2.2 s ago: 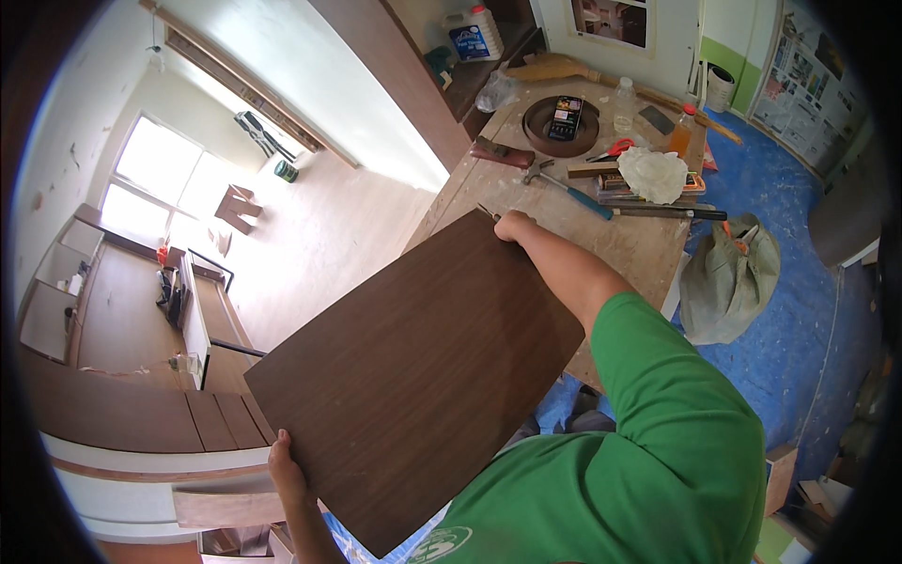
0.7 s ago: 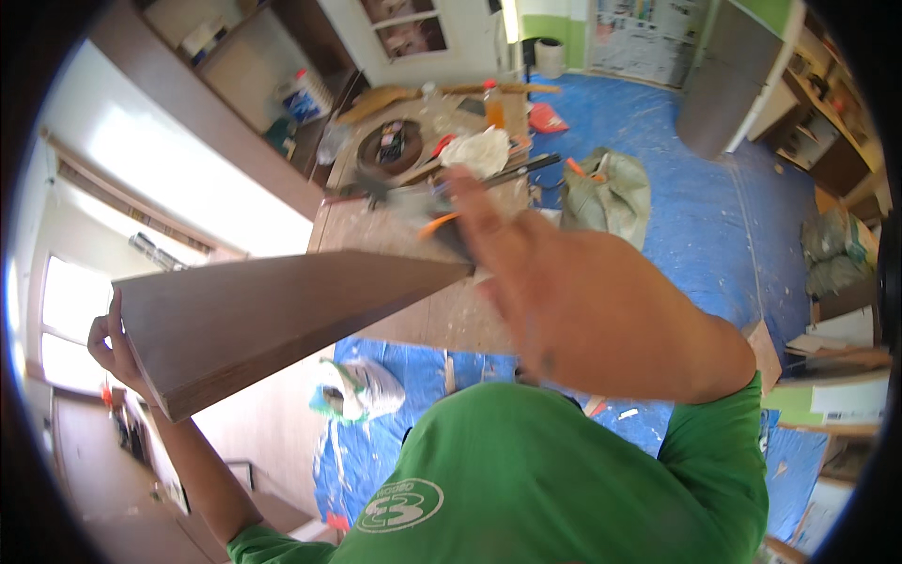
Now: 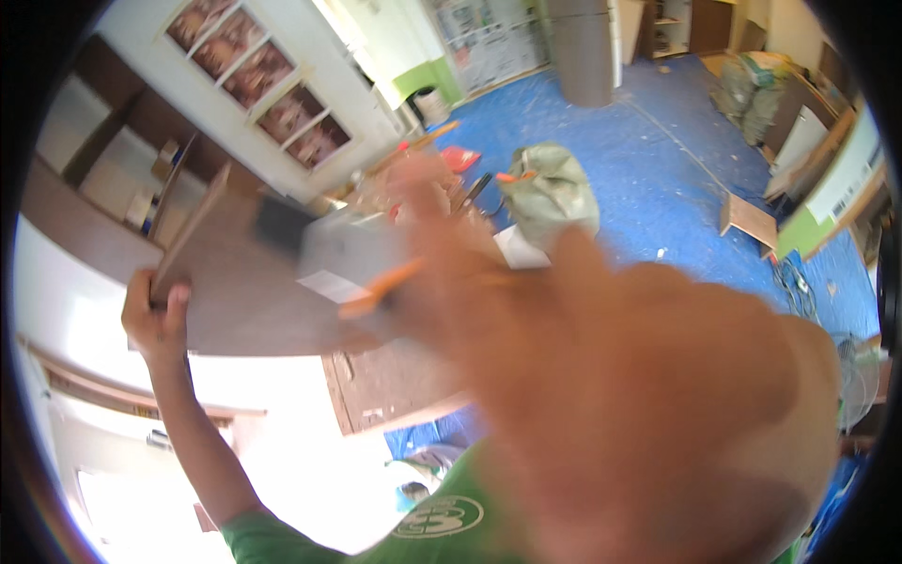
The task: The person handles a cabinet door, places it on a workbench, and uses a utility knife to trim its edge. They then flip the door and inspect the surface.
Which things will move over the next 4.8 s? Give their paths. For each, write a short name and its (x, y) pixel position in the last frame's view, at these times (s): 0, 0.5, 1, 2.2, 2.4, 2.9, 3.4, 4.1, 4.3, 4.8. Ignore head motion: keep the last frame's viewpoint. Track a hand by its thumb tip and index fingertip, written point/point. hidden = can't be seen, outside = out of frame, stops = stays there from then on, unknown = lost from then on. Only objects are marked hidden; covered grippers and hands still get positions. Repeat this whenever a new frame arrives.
dark brown cabinet door: (254, 289) (291, 286) (298, 276) (397, 439) (403, 447) (402, 439) (410, 449) (405, 450) (388, 450) (384, 449)
orange and black utility knife: (381, 282) (625, 339) (621, 356) (493, 338) (491, 331) (490, 327) (494, 322) (487, 319) stops
left hand: (185, 282)/(160, 278) (158, 271)/(130, 251) (164, 261)/(119, 246) (289, 531)/(245, 523) (328, 542)/(270, 532) (319, 519)/(255, 518) (346, 530)/(271, 524) (297, 548)/(266, 535) (255, 541)/(245, 538) outside/(226, 542)
right hand: (497, 420)/(403, 301) (611, 332)/(615, 341) (610, 346)/(614, 354) (493, 341)/(494, 328) (491, 331)/(495, 326) (489, 327)/(494, 325) (495, 326)/(499, 324) (492, 324)/(493, 323) stops

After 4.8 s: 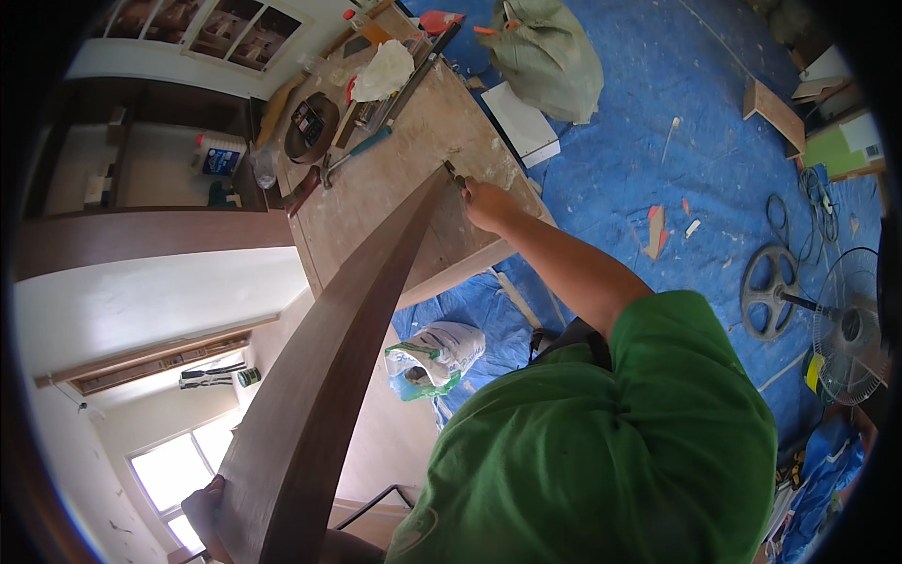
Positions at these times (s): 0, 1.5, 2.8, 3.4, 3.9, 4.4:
orange and black utility knife: (464, 189) (481, 204) (458, 189) (467, 194) (469, 195) (461, 185)
left hand: (238, 512)/(202, 492) (220, 480)/(201, 484) (202, 470)/(210, 484) (201, 467)/(206, 482) (236, 511)/(203, 481) (230, 497)/(194, 483)
right hand: (466, 190)/(471, 188) (482, 211)/(486, 208) (458, 191)/(467, 198) (467, 195)/(476, 200) (470, 197)/(477, 201) (462, 185)/(472, 192)

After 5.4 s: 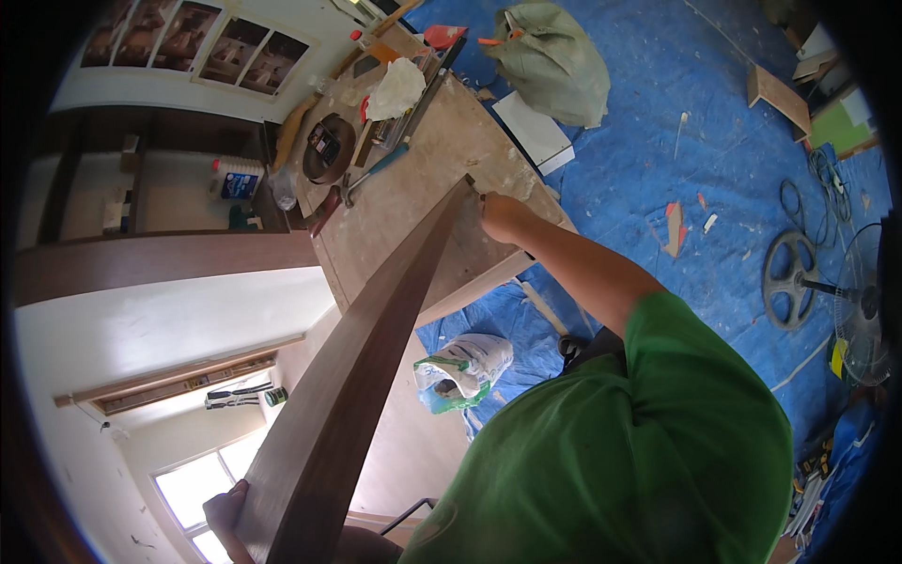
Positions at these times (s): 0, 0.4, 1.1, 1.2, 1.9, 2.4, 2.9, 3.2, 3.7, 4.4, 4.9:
dark brown cabinet door: (350, 369) (356, 371) (362, 374) (362, 373) (351, 363) (273, 288) (261, 284) (266, 277) (252, 285) (248, 263) (258, 251)
orange and black utility knife: (482, 202) (498, 214) (478, 194) (477, 193) (531, 212) (508, 172) (488, 192) (493, 191) (506, 133) (693, 228) (629, 193)
left hand: (248, 513)/(206, 489) (275, 519)/(222, 486) (259, 503)/(244, 504) (259, 506)/(241, 505) (264, 505)/(200, 483) (147, 415)/(130, 399) (124, 389)/(116, 380) (124, 378)/(114, 368) (130, 383)/(113, 369) (126, 321)/(100, 327) (125, 338)/(103, 339)
right hand: (485, 212)/(490, 211) (497, 215)/(506, 218) (483, 200)/(487, 206) (480, 201)/(487, 208) (518, 199)/(528, 211) (490, 164)/(493, 156) (471, 187)/(470, 183) (478, 185)/(475, 180) (498, 151)/(513, 140) (670, 217)/(674, 216) (614, 183)/(619, 192)

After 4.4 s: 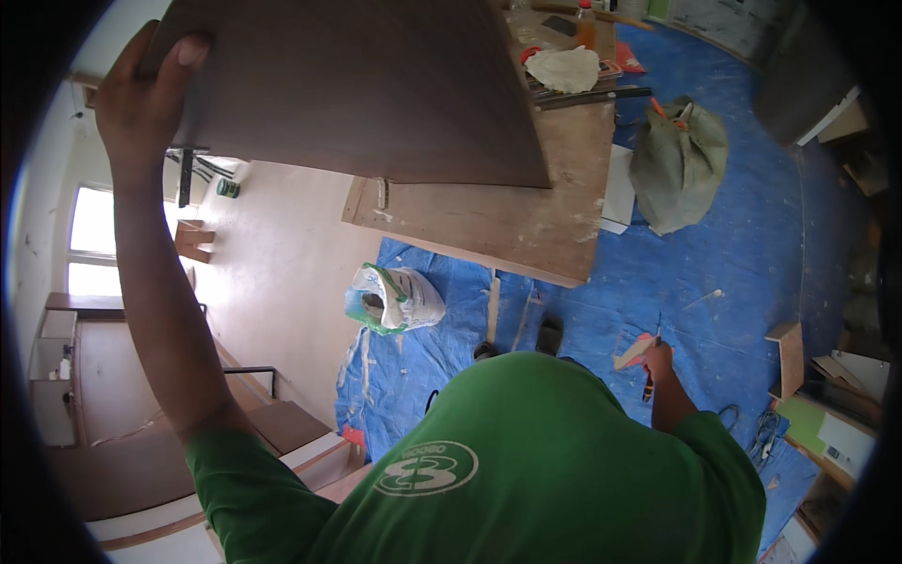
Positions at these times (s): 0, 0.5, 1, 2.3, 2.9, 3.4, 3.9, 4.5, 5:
dark brown cabinet door: (359, 92) (358, 81) (367, 75) (369, 66) (370, 65) (372, 64) (373, 63) (377, 55) (366, 135)
orange and black utility knife: (651, 369) (643, 308) (640, 245) (632, 230) (629, 235) (635, 233) (596, 302) (640, 328) (613, 103)
left hand: (199, 42)/(162, 27) (172, 55)/(150, 39) (190, 33)/(165, 16) (210, 13)/(174, 4) (213, 15)/(171, 8) (214, 12)/(172, 6) (218, 6)/outside outside unknown
right hand: (644, 346)/(647, 349) (639, 292)/(635, 300) (643, 241)/(633, 249) (620, 246)/(619, 225) (614, 266)/(621, 208) (639, 240)/(626, 203) (599, 306)/(577, 301) (631, 316)/(632, 322) (619, 126)/(624, 111)

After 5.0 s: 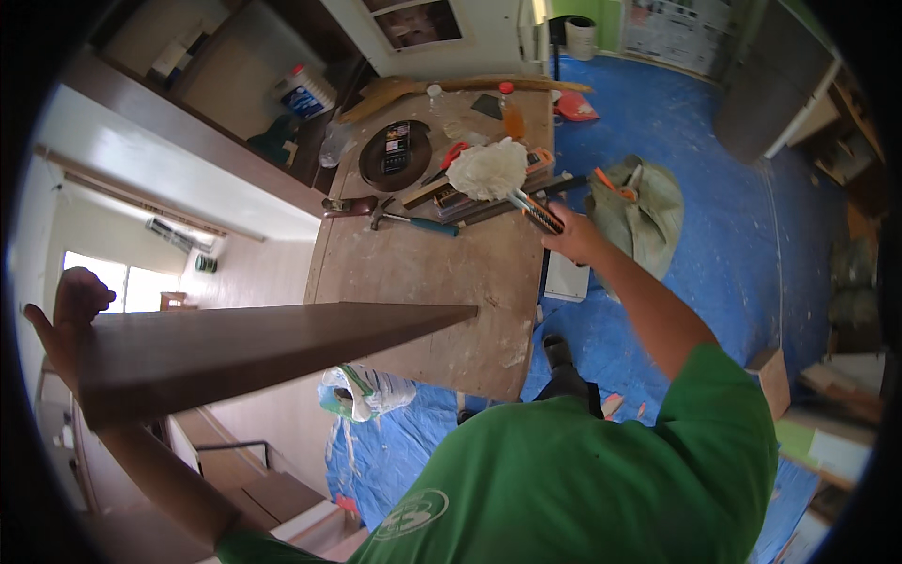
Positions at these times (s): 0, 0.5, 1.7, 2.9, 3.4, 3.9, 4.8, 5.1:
dark brown cabinet door: (275, 345) (302, 377) (252, 414) (269, 266) (254, 271) (314, 214) (273, 226) (261, 281)
orange and black utility knife: (537, 213) (443, 153) (452, 153) stops
left hand: (40, 292)/(88, 278) (53, 375)/(103, 357) (70, 328)/(85, 295) (90, 144)/(130, 157) (55, 181)/(117, 114) unknown
right hand: (543, 241)/(551, 218) (463, 155)/(456, 143) (486, 278)/(481, 277) outside/(135, 487) (383, 266)/(409, 209) (424, 252)/(452, 201) (441, 279)/(460, 256) (449, 117)/(498, 116)

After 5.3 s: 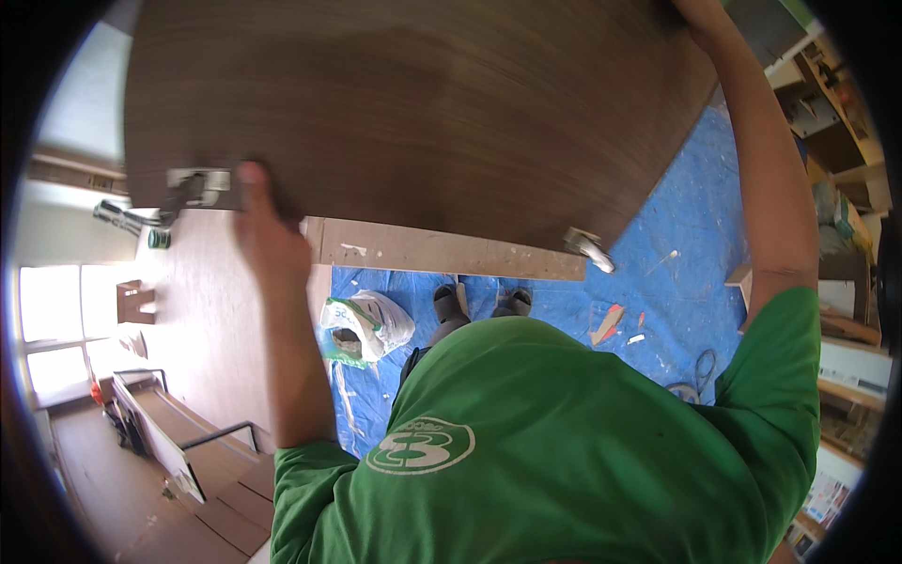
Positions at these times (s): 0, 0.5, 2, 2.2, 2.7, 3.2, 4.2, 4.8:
dark brown cabinet door: (423, 106) (481, 202) (477, 221) (473, 222) (478, 224) (472, 222) (477, 228) (459, 216)
left hand: (242, 167)/(264, 162) (422, 280)/(424, 275) (389, 292)/(400, 294) (388, 291)/(399, 293) (389, 290)/(404, 292) (399, 290)/(410, 290) (333, 292)/(347, 280) (312, 284)/(324, 271)
right hand: outside (558, 104)/(584, 114) (512, 144)/(532, 146) (483, 139)/(497, 137) (623, 187)/(626, 203) (611, 200)/(608, 211) (632, 198)/(624, 215) (614, 184)/(604, 202)

